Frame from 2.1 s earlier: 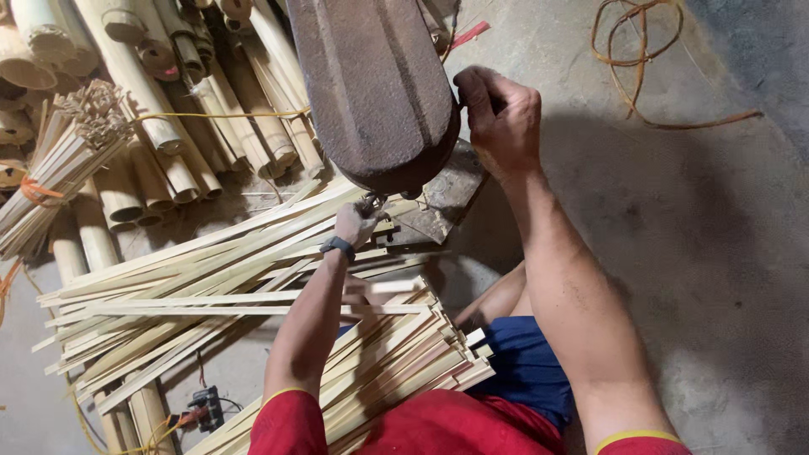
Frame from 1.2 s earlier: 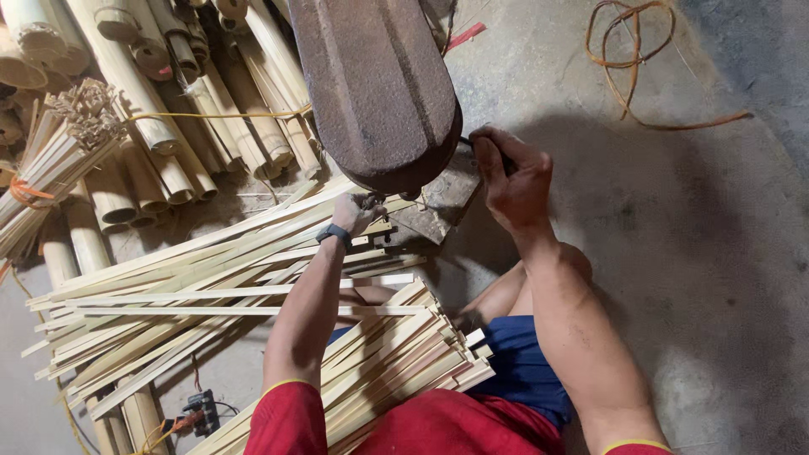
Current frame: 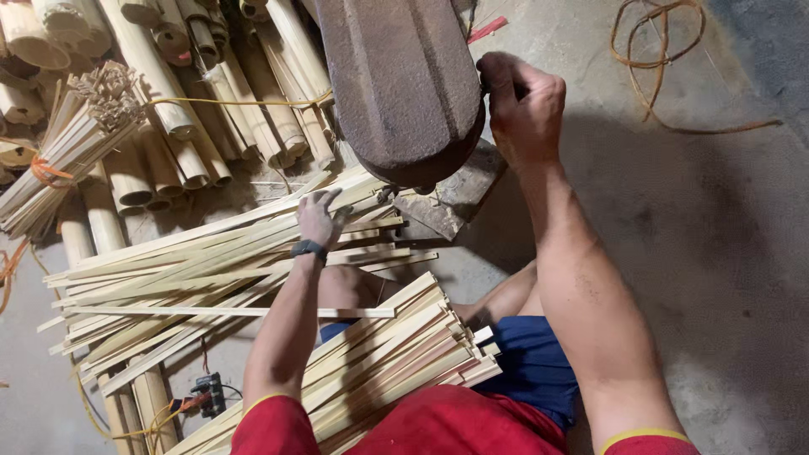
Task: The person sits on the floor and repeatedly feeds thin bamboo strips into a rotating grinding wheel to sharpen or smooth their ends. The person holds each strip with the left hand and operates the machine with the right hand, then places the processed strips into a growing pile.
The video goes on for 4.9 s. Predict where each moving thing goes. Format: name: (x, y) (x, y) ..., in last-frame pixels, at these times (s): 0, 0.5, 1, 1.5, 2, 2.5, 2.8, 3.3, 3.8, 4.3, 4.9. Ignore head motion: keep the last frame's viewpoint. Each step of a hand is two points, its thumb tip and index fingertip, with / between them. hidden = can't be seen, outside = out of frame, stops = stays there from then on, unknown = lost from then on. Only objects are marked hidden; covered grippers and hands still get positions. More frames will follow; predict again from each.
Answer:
drill press feed handle: (488, 86) (490, 93) (492, 103) (497, 108) (491, 110) (479, 72) (477, 74) (493, 113) (495, 143) (495, 150) (477, 71)
thin bamboo strip: (243, 279) (243, 279) (243, 279) (265, 270) (229, 257) (251, 242) (251, 218) (255, 209) (245, 222) (242, 224) (234, 239)
left hand: (346, 211)/(336, 194) (380, 263)/(380, 254) (390, 266)/(389, 258) (382, 256)/(382, 251) (383, 211)/(381, 208) (385, 207)/(383, 203) (392, 201)/(386, 197) stops
right hand: (486, 61)/(475, 73) (490, 74)/(479, 82) (488, 82)/(481, 80) (490, 88)/(484, 84) (490, 91)/(480, 90) (480, 46)/(468, 55) (477, 49)/(463, 70) (492, 89)/(480, 85) (493, 136)/(486, 128) (493, 151)/(487, 145) (479, 46)/(468, 72)

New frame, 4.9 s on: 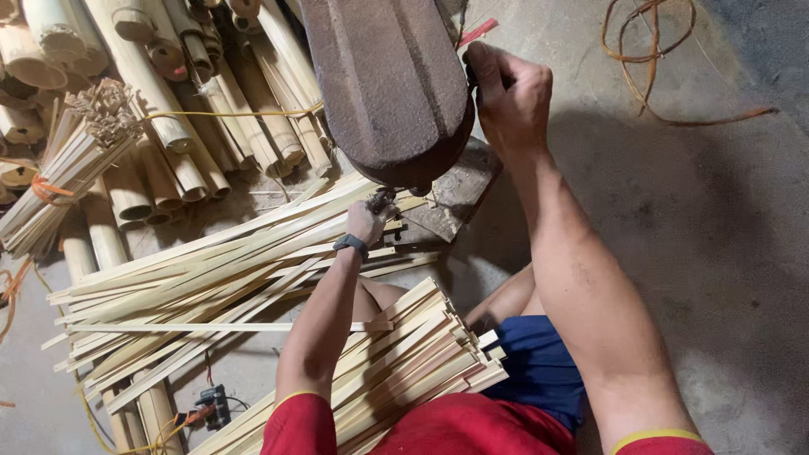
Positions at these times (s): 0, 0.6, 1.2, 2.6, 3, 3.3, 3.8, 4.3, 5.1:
drill press feed handle: (474, 76) (482, 83) (483, 88) (495, 145) (492, 147) (491, 148) (489, 132) (484, 42) (488, 44)
thin bamboo strip: (230, 327) (233, 320) (251, 256) (248, 251) (248, 249) (247, 249) (243, 250) (232, 256) hidden
left hand: (393, 209)/(389, 204) (345, 314)/(342, 304) (386, 219)/(380, 209) (391, 214)/(385, 206) (392, 214)/(385, 206) (392, 214)/(386, 207) (393, 215)/(387, 208) (388, 221)/(382, 216) (384, 299)/(380, 289)
right hand: (475, 51)/(465, 77) (480, 57)/(469, 75) (479, 62)/(469, 78) (492, 137)/(484, 132) (491, 143)/(484, 141) (491, 146)/(484, 148) (501, 104)/(485, 123) (525, 1)/(476, 53) (514, 16)/(485, 61)

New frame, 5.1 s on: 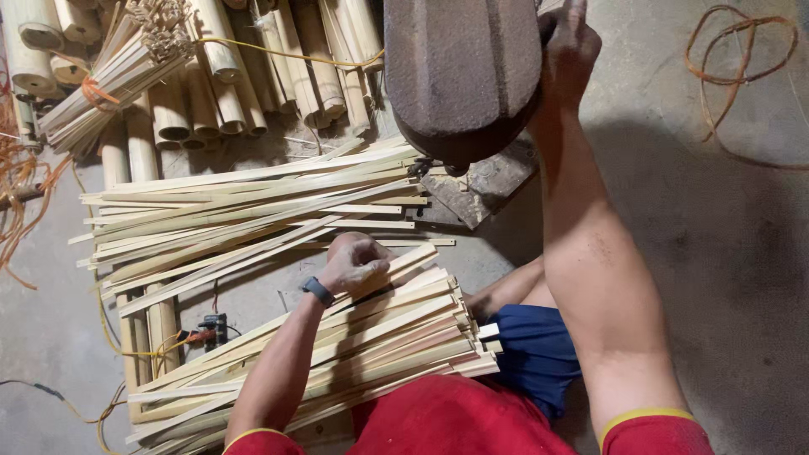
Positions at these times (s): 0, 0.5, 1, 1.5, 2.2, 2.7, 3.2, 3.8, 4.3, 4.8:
drill press feed handle: (547, 32) (542, 34) (536, 36) (537, 37) (535, 121) (529, 131) (527, 143) (520, 78) (526, 85) (529, 87)
thin bamboo strip: (284, 324) (277, 311) (253, 221) (259, 205) (258, 205) (256, 207) (258, 206) (251, 208) hidden hidden
thin bamboo strip: hidden hidden hidden hidden hidden hidden hidden hidden (281, 314) (262, 229)
left hand: (385, 271)/(384, 261) (370, 255)/(372, 250) (406, 196)/(401, 189) (400, 186)/(400, 178) (408, 186)/(403, 179) (419, 179)/(411, 173) (422, 180)/(413, 167) (399, 187)/(389, 180) (378, 274)/(377, 267) (403, 208)/(402, 198)
right hand: (582, 5)/(540, 49) (576, 8)/(535, 48) (570, 5)/(531, 44) (569, 7)/(531, 52) (564, 98)/(534, 131) (538, 118)/(526, 130) (529, 138)/(521, 152) (549, 38)/(531, 102) (549, 51)/(534, 112) (533, 66)/(521, 98)

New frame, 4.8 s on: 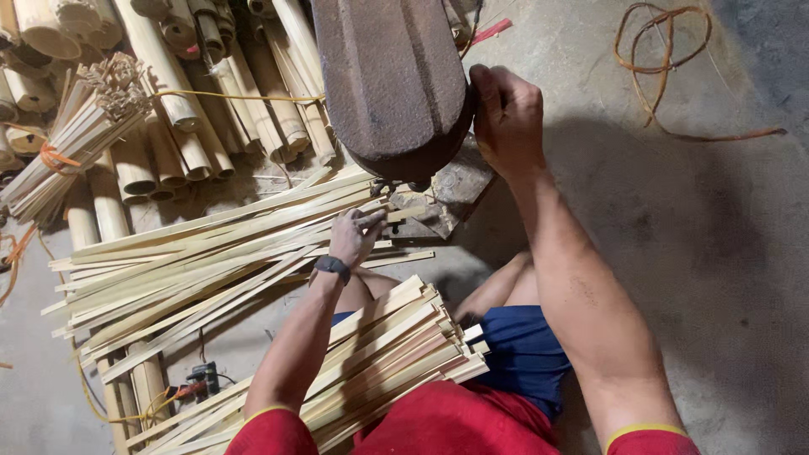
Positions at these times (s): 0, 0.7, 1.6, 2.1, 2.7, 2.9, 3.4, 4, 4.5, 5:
drill press feed handle: (479, 96) (474, 92) (479, 145) (481, 153) (479, 98) (477, 96) (476, 100) (474, 103) (476, 103) (481, 139)
thin bamboo strip: (247, 265) (244, 248) (243, 246) (240, 247) (233, 245) hidden hidden hidden hidden hidden
thin bamboo strip: hidden hidden hidden hidden hidden hidden (273, 327) (242, 258) (244, 248) (245, 247)
left hand: (384, 225)/(381, 215) (390, 210)/(388, 203) (391, 210)/(389, 204) (391, 211)/(388, 204) (360, 216)/(352, 200) (374, 290)/(372, 277) (369, 255)/(369, 246) (385, 214)/(380, 209) (389, 210)/(384, 203) (390, 208)/(381, 203)
right hand: (479, 77)/(474, 106) (483, 60)/(470, 84) (486, 137)/(480, 158) (493, 155)/(483, 172) (488, 72)/(473, 93) (486, 76)/(476, 96) (484, 80)/(471, 99) (482, 82)/(471, 100) (485, 84)/(472, 101) (494, 127)/(482, 144)

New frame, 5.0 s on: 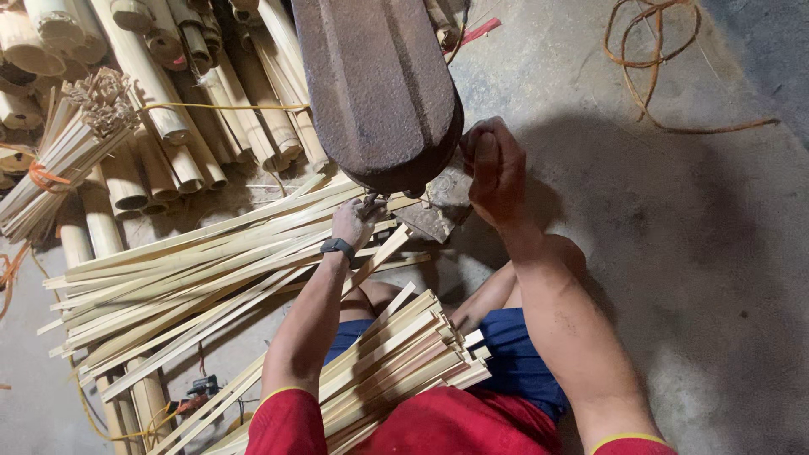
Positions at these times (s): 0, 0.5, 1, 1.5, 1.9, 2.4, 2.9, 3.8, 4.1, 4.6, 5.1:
drill press feed handle: (471, 147) (471, 155) (469, 121) (467, 101) (467, 104) (467, 107) (474, 134) (471, 141) (460, 92) (465, 92) (465, 97)
thin bamboo strip: (276, 345) (276, 345) (276, 345) (277, 343) (226, 289) (237, 258) (237, 256) (236, 255) (225, 265) hidden hidden
thin bamboo strip: (273, 354) (273, 354) (273, 354) (277, 351) (293, 348) (293, 348) (293, 348) (293, 348) (293, 348) (285, 342) (277, 330)
left hand: (384, 213)/(374, 208) (383, 213)/(382, 205) (384, 212)/(378, 207) (370, 271)/(368, 259) (362, 239)/(365, 229) (384, 209)/(377, 208) (381, 205)/(382, 201) (382, 203)/(380, 200) (366, 210)/(360, 206) (381, 265)/(383, 264) (371, 247)/(376, 241)
right hand: (484, 135)/(473, 152) (487, 151)/(477, 170) (475, 105)/(469, 102) (476, 82)/(463, 101) (477, 85)/(464, 103) (477, 88)/(465, 107) (487, 119)/(473, 135) (489, 121)/(472, 144) (473, 59)/(461, 94) (473, 65)/(464, 89) (475, 71)/(467, 93)

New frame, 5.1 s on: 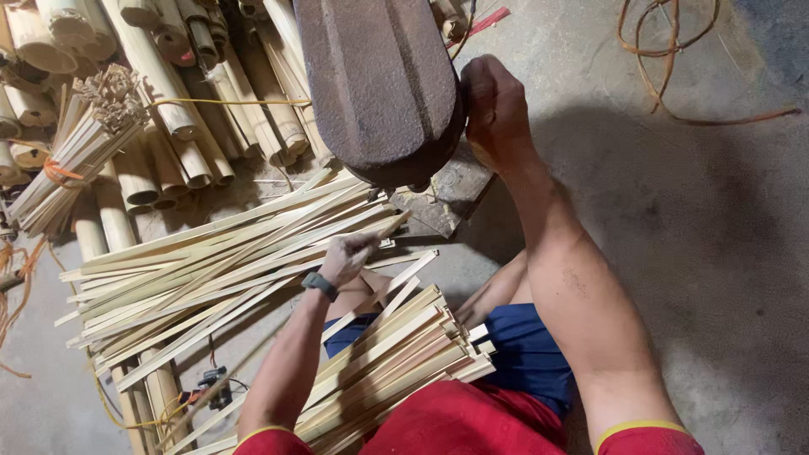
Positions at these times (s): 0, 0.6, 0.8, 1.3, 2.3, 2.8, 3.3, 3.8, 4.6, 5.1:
drill press feed handle: (466, 94) (468, 102) (471, 101) (478, 145) (475, 151) (470, 90) (467, 93) (465, 99) (477, 137) (473, 151)
thin bamboo strip: (278, 329) (246, 257) (247, 257) (247, 256) (245, 256) (238, 247) hidden hidden hidden hidden
thin bamboo strip: (303, 350) (303, 350) (303, 350) (303, 350) (303, 350) (303, 350) (282, 327) (238, 259) stops
left hand: (375, 245)/(380, 239) (386, 210)/(383, 196) (387, 210)/(385, 202) (390, 209)/(388, 201) (389, 209)/(387, 202) (367, 218)/(356, 200) (382, 244)/(384, 238) (392, 211)/(387, 204) (394, 207)/(390, 199) (393, 209)/(391, 196)
right hand: (476, 67)/(469, 89) (477, 78)/(469, 95) (480, 76)/(471, 96) (493, 132)/(481, 158) (496, 142)/(480, 160) (483, 57)/(471, 93) (478, 65)/(462, 94) (478, 70)/(468, 99) (497, 124)/(481, 147) (494, 135)/(482, 158)

